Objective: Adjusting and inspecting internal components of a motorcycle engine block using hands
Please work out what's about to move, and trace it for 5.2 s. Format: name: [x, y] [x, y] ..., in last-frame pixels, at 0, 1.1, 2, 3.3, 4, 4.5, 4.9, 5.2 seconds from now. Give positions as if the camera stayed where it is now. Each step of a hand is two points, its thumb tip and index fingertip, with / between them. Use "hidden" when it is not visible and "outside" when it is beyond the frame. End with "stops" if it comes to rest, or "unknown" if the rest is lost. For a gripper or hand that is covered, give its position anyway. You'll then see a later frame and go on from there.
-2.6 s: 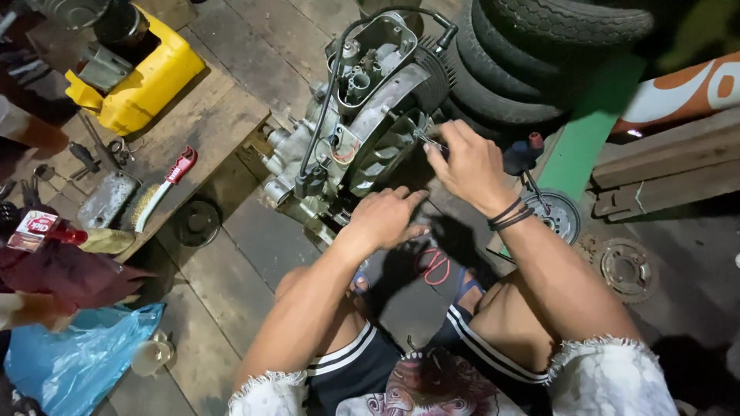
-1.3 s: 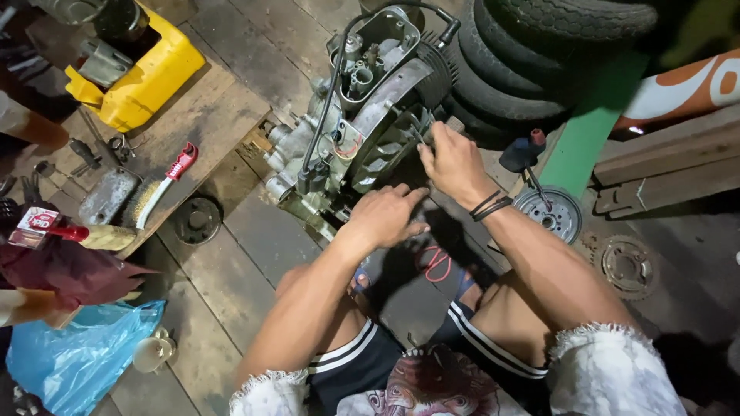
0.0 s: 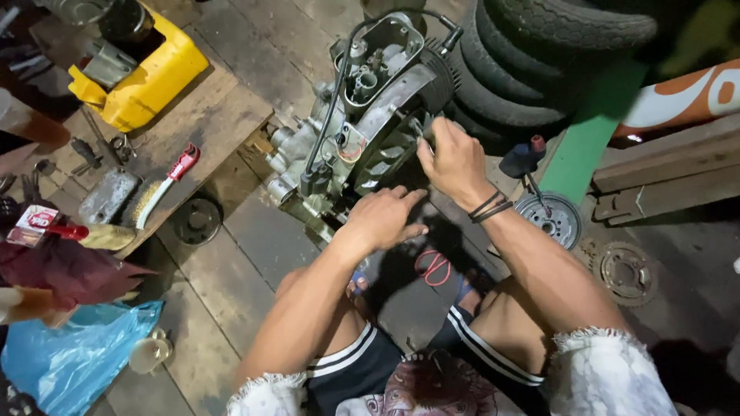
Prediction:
small metal wrench: [421, 135] [420, 134] [425, 138] [442, 132] [442, 139] [433, 137] [430, 136] [449, 132]
right hand: [422, 142]/[434, 142] [423, 145]/[435, 142] [434, 151]/[441, 151] [448, 134]/[451, 131] [451, 145]/[456, 136] [437, 141]/[447, 138] [433, 142]/[447, 138] [454, 139]/[461, 132]

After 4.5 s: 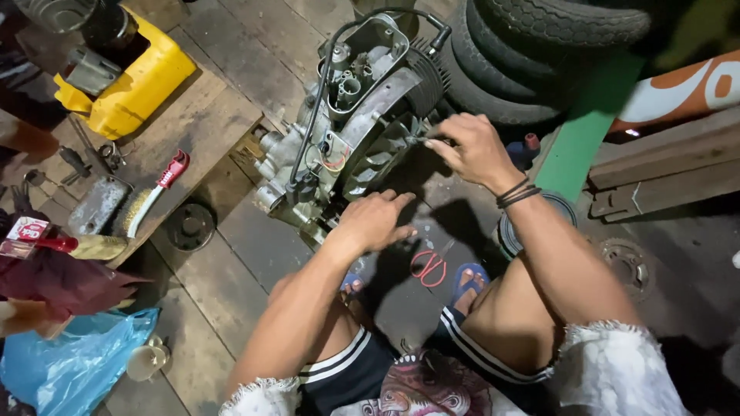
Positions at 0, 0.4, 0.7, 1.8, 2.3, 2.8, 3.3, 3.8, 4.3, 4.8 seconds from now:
small metal wrench: [425, 139] [422, 138] [442, 133] [437, 138] [434, 139] [428, 141] [434, 133] [422, 137] [418, 133] [416, 134]
right hand: [429, 143]/[439, 140] [425, 143]/[440, 139] [446, 140]/[454, 133] [442, 160]/[443, 161] [448, 144]/[448, 134] [436, 151]/[442, 143] [436, 146]/[441, 135] [435, 146]/[442, 142] [428, 141]/[430, 134] [418, 146]/[424, 131]

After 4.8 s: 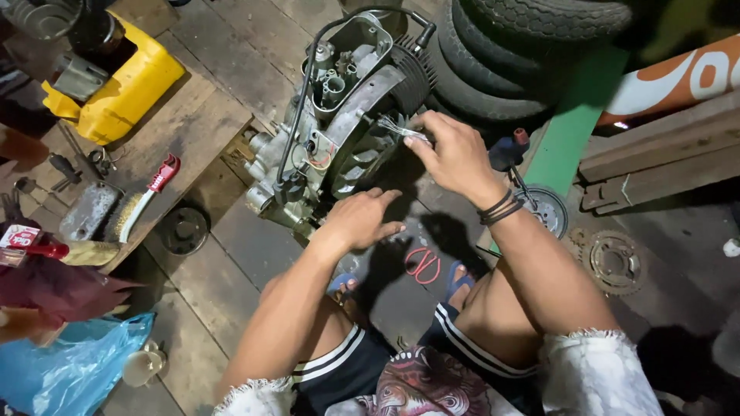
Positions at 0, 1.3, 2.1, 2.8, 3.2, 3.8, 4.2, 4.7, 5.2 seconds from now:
small metal wrench: [407, 133] [405, 134] [412, 151] [388, 154] stops
left hand: [398, 225]/[397, 194] [394, 215]/[394, 177] [366, 191]/[349, 178] [362, 192]/[354, 177] stops
right hand: [409, 145]/[414, 129] [421, 136]/[426, 143] [429, 155]/[428, 151] [397, 163]/[392, 152] [395, 166]/[391, 159] [393, 168]/[390, 161] [402, 164]/[400, 157] [397, 164]/[395, 159] [394, 165]/[393, 158]

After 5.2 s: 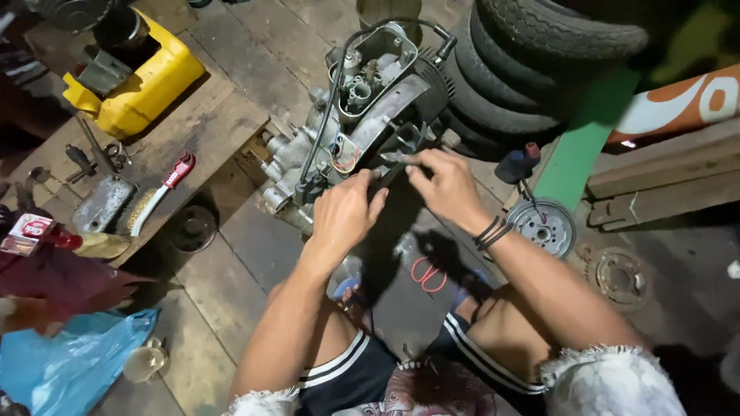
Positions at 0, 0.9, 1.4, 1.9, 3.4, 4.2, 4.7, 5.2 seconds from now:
small metal wrench: [405, 158] [417, 156] [416, 168] [431, 162] [422, 159] [425, 159] stops
right hand: [411, 172]/[410, 165] [421, 169]/[422, 165] [423, 179]/[424, 171] [441, 171]/[443, 169] [433, 168]/[436, 163] [435, 171]/[447, 170] [434, 169]/[443, 170] [445, 166]/[455, 168]

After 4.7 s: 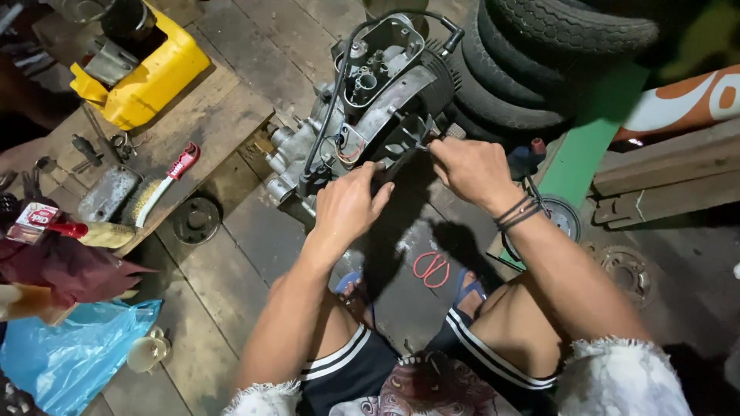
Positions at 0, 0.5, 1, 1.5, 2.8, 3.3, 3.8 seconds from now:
right hand: [438, 160]/[447, 160] [449, 156]/[459, 158] [438, 154]/[446, 158] [449, 158]/[450, 161] [428, 155]/[428, 146] [430, 154]/[438, 156] [430, 155]/[439, 156]

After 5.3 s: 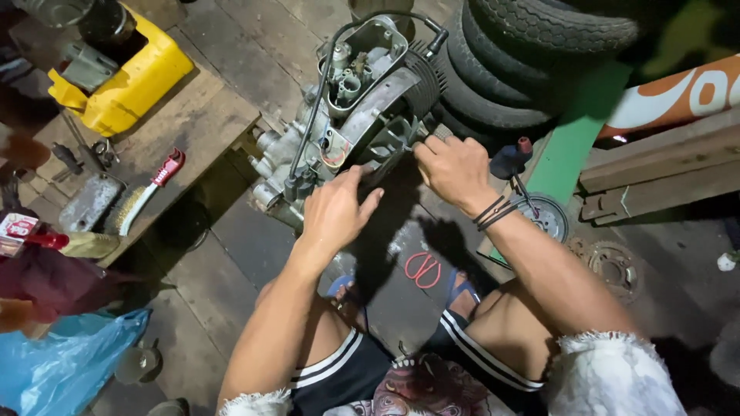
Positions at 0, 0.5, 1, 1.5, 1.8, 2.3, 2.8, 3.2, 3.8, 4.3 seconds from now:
small metal wrench: [412, 149] [405, 150] [410, 155] [416, 153] [430, 143] [418, 144] [409, 144] [400, 146] [393, 141] [387, 149]
left hand: [374, 195]/[365, 175] [374, 194]/[364, 175] [374, 195]/[362, 177] [372, 198]/[361, 177] [375, 199]/[365, 170] [383, 203]/[375, 169] [378, 206]/[370, 178] [374, 205]/[367, 180] [370, 212]/[366, 186] [370, 214]/[368, 187]
right hand: [418, 154]/[422, 154] [411, 156]/[417, 154] [420, 161]/[429, 161] [427, 157]/[428, 162] [434, 156]/[444, 145] [429, 152]/[430, 152] [420, 152]/[423, 149] [411, 151]/[423, 157] [401, 153]/[410, 156] [393, 160]/[401, 164]

